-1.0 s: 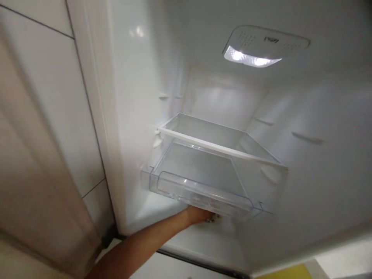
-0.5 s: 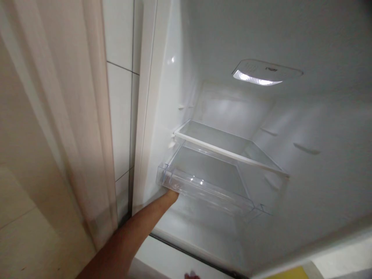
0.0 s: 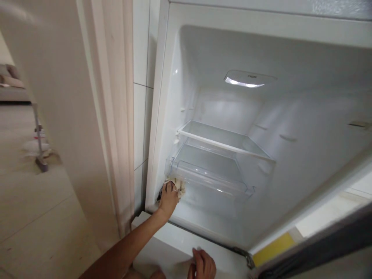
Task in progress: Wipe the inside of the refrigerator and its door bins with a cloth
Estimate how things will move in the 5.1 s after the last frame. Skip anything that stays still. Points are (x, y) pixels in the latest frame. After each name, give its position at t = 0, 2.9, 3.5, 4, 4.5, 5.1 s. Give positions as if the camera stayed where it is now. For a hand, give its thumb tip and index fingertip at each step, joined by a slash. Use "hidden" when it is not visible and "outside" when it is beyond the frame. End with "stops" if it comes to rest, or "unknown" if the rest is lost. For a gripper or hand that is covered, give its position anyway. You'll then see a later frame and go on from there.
beige and brown cleaning cloth: (173, 188) (201, 261) (210, 255) (216, 243) (184, 235) (228, 213)
left hand: (176, 197)/(179, 190) outside/(190, 264) outside/(199, 243) outside/(196, 258) (195, 251)/(174, 231) outside/(215, 229)
right hand: (197, 263)/(193, 251) outside/(211, 262) (232, 268)/(225, 236) (241, 270)/(241, 232) (213, 273)/(215, 240) (228, 217)/(238, 199)

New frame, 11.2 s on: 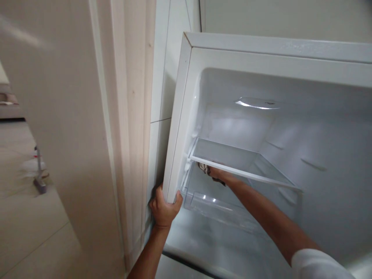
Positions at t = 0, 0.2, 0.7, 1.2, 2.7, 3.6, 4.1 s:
beige and brown cleaning cloth: hidden (198, 169) (200, 182) (201, 186) hidden (243, 206) (249, 189)
left hand: (176, 189)/(165, 186) (175, 190)/(165, 186) (176, 190)/(165, 186) (175, 189)/(163, 185) (217, 219)/(225, 209) (218, 217)/(225, 204) (219, 218)/(226, 203)

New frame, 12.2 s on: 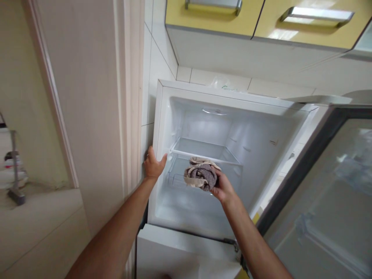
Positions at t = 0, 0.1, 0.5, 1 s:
beige and brown cleaning cloth: hidden hidden (212, 175) (203, 170)
left hand: (165, 155)/(151, 146) (165, 154)/(151, 146) (197, 193)/(191, 167) (207, 190)/(184, 159)

